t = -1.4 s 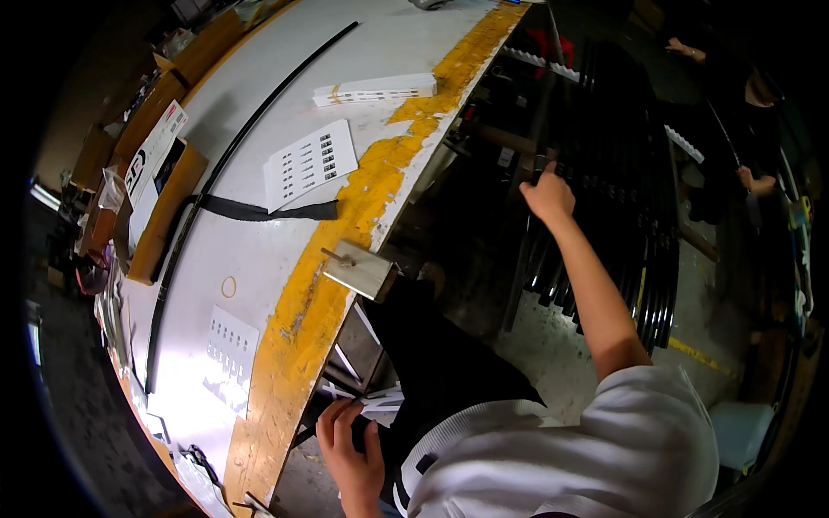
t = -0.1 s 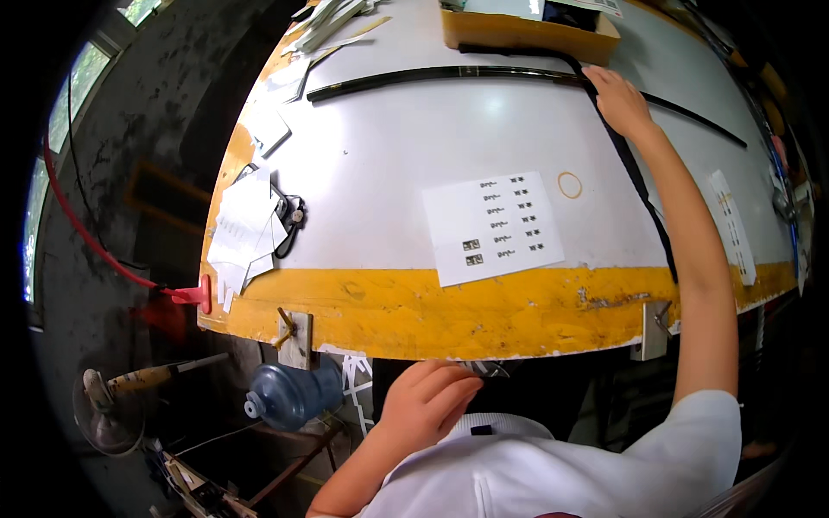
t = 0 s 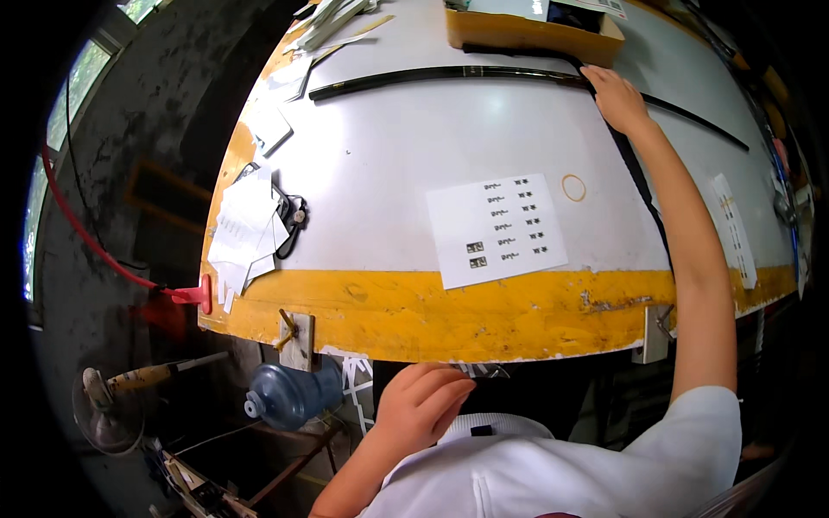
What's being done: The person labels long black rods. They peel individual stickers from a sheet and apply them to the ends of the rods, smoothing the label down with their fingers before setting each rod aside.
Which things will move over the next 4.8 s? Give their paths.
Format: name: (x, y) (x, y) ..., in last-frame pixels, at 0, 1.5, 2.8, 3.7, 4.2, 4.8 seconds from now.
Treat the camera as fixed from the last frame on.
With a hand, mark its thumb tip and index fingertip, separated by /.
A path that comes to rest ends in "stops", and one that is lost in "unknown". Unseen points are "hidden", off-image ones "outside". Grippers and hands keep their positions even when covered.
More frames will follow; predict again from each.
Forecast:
long black rod with gold bands: (573, 80) (517, 356) (531, 338) stops
small gold and black sticker: (474, 247) (474, 247) (474, 247) (474, 247) (474, 245) (445, 284)
left hand: (461, 391)/(472, 383) (370, 345)/(373, 325) (432, 255)/(420, 236) (433, 239)/(432, 234) (453, 251)/(449, 234) (425, 284)/(419, 279)
right hand: (605, 89)/(587, 69) (624, 324)/(618, 311) (488, 261)/(495, 205) (477, 264)/(494, 220) unknown

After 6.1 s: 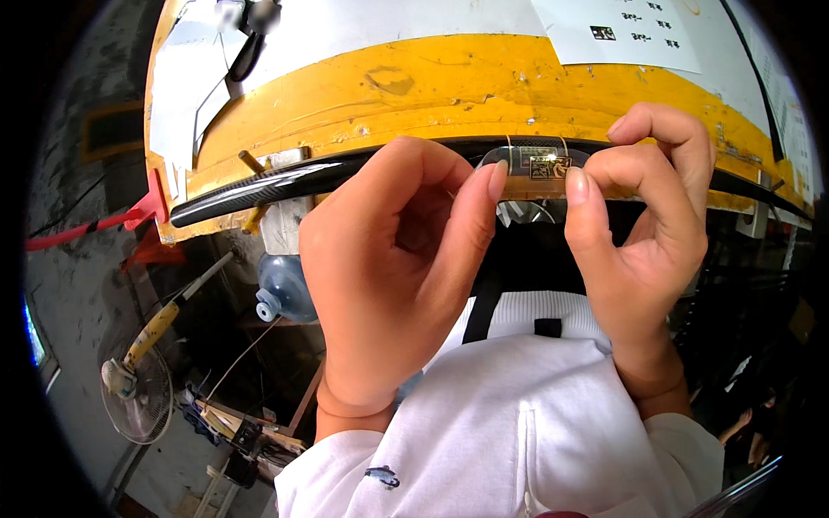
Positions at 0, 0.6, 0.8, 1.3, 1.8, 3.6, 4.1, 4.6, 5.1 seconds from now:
long black rod with gold bands: (715, 179) (715, 179) (715, 179) (715, 179) (715, 179) (745, 222) (780, 221) (787, 248) (791, 293)
small gold and black sticker: (544, 167) (536, 166) (536, 167) (537, 166) (537, 166) (654, 232) (720, 317) (738, 330) (751, 324)
left hand: (501, 173)/(465, 201) (476, 177)/(455, 203) (473, 178)/(453, 200) (476, 176)/(457, 197) (476, 177)/(461, 197) (498, 266)/(449, 159) (607, 351)/(612, 313) (627, 353)/(637, 322) (685, 352)/(703, 326)
right hand: (588, 182)/(596, 185) (581, 181)/(592, 186) (581, 181)/(592, 186) (564, 178)/(577, 184) (571, 181)/(584, 183) (738, 224)/(769, 197) (749, 289)/(716, 281) (736, 315)/(737, 288) (728, 323)/(737, 310)

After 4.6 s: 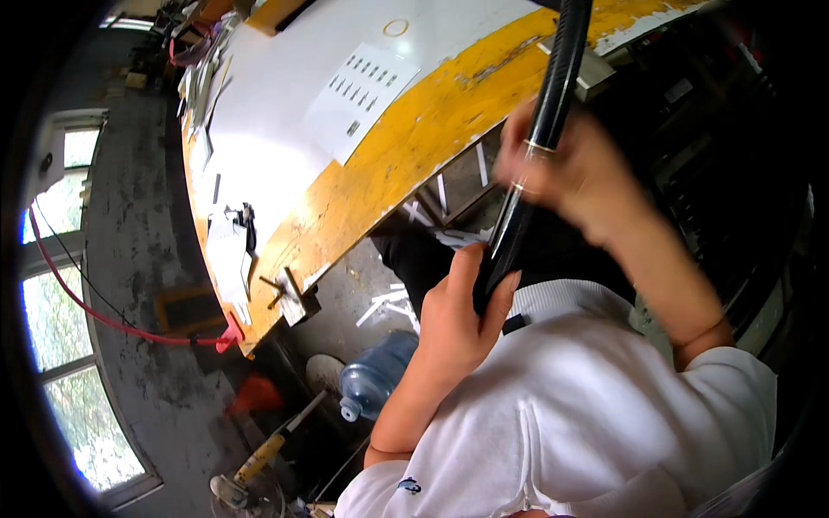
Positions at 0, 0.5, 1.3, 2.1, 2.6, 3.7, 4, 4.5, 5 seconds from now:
long black rod with gold bands: (567, 52) (703, 63) (739, 129) hidden hidden hidden hidden hidden hidden
small gold and black sticker: (532, 168) (656, 141) hidden hidden hidden hidden hidden hidden hidden
white sticker sheet: (360, 101) (360, 101) (360, 101) (360, 101) (360, 101) (413, 89) (353, 97) (278, 176) (312, 166)
left hand: (515, 279)/(487, 250) (611, 238)/(605, 201) (555, 237)/(560, 210) unknown
right hand: (495, 166)/(505, 149) (612, 171)/(629, 150) (730, 137)/(742, 126) (715, 95)/(718, 95) (461, 81)/(450, 72) (431, 73)/(405, 35) (396, 71)/(387, 21) (284, 144)/(290, 146) (313, 136)/(315, 131)

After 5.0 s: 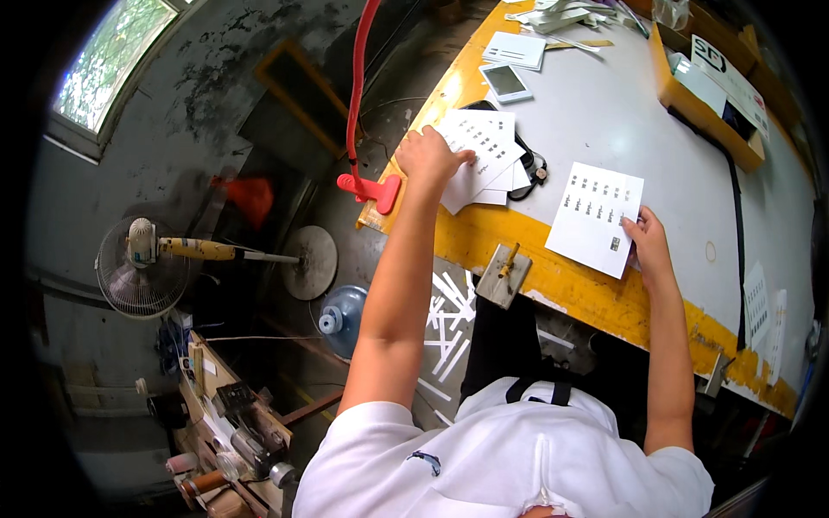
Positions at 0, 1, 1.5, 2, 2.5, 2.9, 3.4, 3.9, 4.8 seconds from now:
white sticker sheet: (595, 219) (612, 228) (716, 258) hidden hidden hidden hidden hidden hidden
loose stack of white sticker sheets: (475, 153) (556, 178) (692, 245) (674, 271) (670, 248) (542, 177) (494, 161) (484, 158) (484, 158)
left hand: (475, 156)/(426, 141) (538, 161)/(524, 149) (662, 250)/(654, 213) (645, 269)/(651, 248) (621, 243)/(633, 225) (509, 241)/(516, 224) (466, 278)/(473, 268) (506, 300)/(520, 298) (640, 412)/(642, 417)
right hand: (625, 218)/(622, 210) (638, 224)/(631, 214) (695, 268)/(701, 255) (671, 284)/(676, 267) (692, 263)/(693, 249) (590, 184)/(590, 179) (538, 163)/(540, 168) (616, 263)/(609, 260) outside

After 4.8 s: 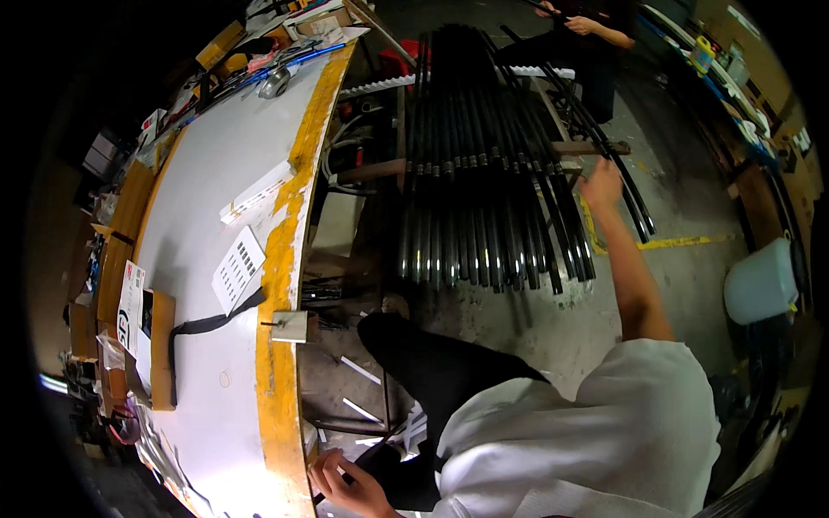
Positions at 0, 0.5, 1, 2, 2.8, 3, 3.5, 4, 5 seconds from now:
pair of long black rods: (596, 133) (588, 124) (576, 126) (292, 286) (233, 403) (234, 421) (241, 423) (242, 393) (233, 368)
left hand: (335, 459)/(339, 453) (410, 395)/(414, 388) (471, 359)/(475, 352) (397, 359)/(346, 336) (309, 517)/(269, 495) outside/(248, 504) (273, 501)/(252, 494) (293, 507)/(260, 494) (280, 497)/(254, 487)
right hand: (581, 178)/(600, 162) (622, 207)/(633, 192) (629, 230)/(632, 212) (416, 408)/(390, 380) (224, 290)/(203, 297) (244, 317)/(223, 324) (261, 333)/(239, 342) (277, 357)/(256, 355) (252, 318)/(243, 314)

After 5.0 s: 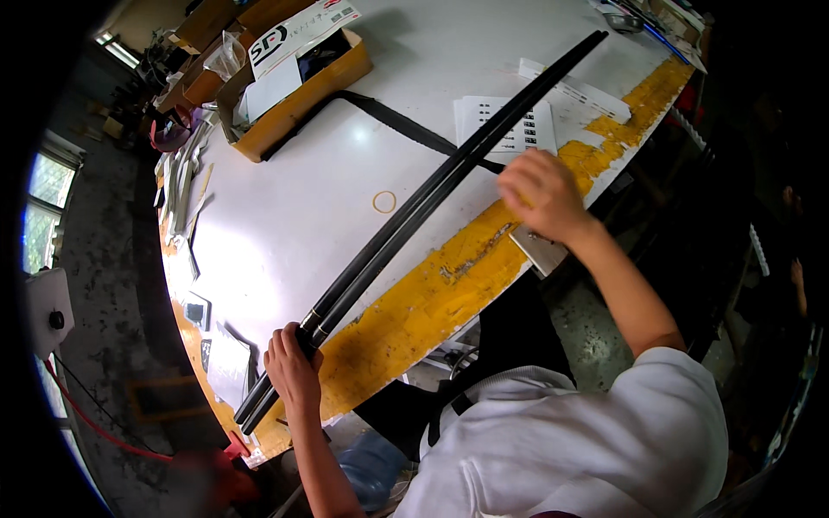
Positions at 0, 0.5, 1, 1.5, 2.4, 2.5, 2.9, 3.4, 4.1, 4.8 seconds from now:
stack of sticker sheets with dark labels: (505, 128) (501, 124) (489, 122) (479, 112) (295, 180) (267, 225) (199, 282) (195, 303) stops
pair of long black rods: (421, 207) (387, 151) (388, 146) (359, 169) (311, 200) (309, 204) (281, 205) (271, 210) (337, 182) (406, 171)
left hand: (311, 353)/(294, 326) (299, 342)/(277, 321) (303, 342)/(277, 319) (307, 338)/(277, 315) (317, 333)/(277, 313) (320, 333)/(280, 313) (294, 318)/(266, 303) (292, 313)/(258, 293) (301, 335)/(268, 306) (328, 324)/(310, 299)
right hand: (507, 193)/(506, 181) (521, 139)/(509, 93) (508, 96)/(507, 83) (527, 88)/(518, 76) (336, 164)/(329, 155) (292, 201)/(284, 194) (223, 272)/(217, 265) (210, 287)/(211, 280) (336, 315)/(334, 306) (570, 104)/(577, 76)

